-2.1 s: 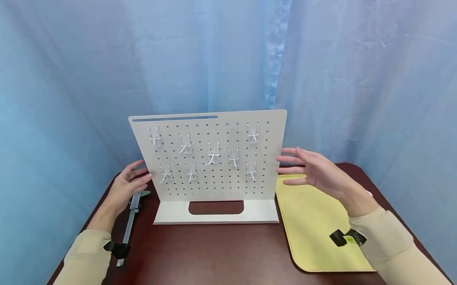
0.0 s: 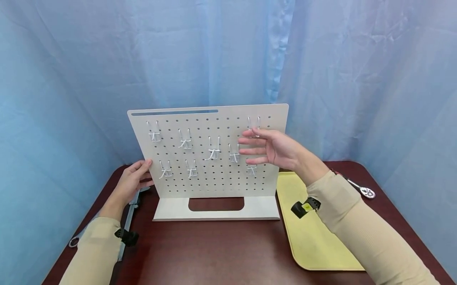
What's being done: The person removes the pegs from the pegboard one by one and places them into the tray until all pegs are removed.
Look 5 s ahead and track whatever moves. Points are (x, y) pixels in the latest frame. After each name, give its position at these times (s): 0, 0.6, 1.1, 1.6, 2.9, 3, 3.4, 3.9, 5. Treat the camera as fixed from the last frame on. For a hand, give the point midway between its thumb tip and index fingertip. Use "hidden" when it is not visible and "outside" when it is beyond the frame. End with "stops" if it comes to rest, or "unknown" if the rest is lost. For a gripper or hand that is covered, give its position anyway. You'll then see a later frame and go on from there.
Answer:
white metal peg hook: (253, 128) (254, 128) (254, 128) (272, 136) (295, 169) (293, 171) (288, 175) (287, 178) (288, 181)
right hand: (250, 131) (250, 132) (250, 133) (267, 142) (293, 175) (291, 176) (287, 180) (286, 182) (290, 184)

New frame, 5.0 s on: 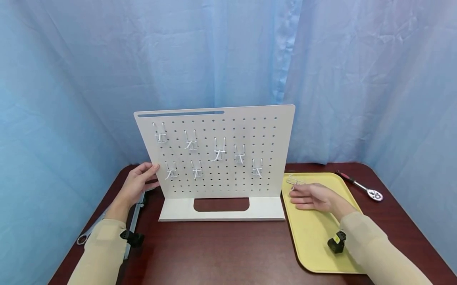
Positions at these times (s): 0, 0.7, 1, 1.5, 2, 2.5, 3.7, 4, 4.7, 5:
right hand: (296, 186) (298, 187) (299, 186) (301, 177) (288, 164) (255, 159) (240, 160) stops

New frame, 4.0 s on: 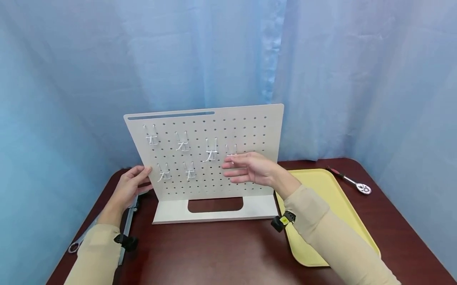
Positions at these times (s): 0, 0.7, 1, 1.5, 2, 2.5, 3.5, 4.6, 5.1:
white metal peg hook: (231, 154) (231, 154) (231, 154) (233, 155) (238, 155) (254, 152) (306, 157) (300, 175) (299, 177)
right hand: (231, 159) (230, 159) (231, 160) (233, 161) (238, 161) (255, 159) (305, 163) (301, 179) (299, 181)

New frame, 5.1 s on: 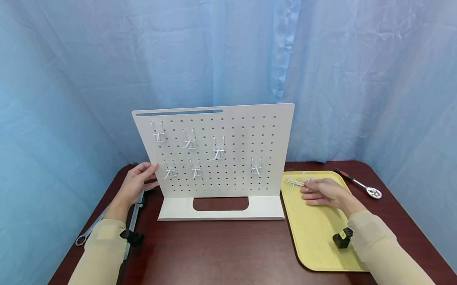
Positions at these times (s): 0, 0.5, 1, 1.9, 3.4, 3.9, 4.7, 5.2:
right hand: (307, 183) (307, 185) (309, 186) (308, 177) (239, 155) (220, 158) (216, 154) (215, 154)

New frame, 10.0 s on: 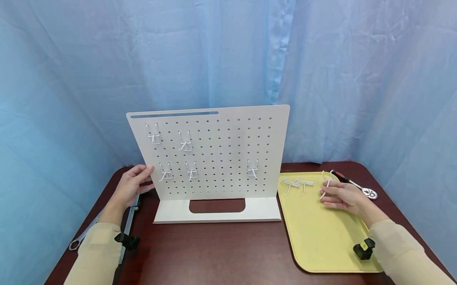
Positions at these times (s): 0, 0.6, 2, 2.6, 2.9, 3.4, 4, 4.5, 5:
right hand: (324, 186) (324, 186) (324, 187) (323, 184) (309, 178) (268, 180) (222, 161) (194, 152) (188, 148)

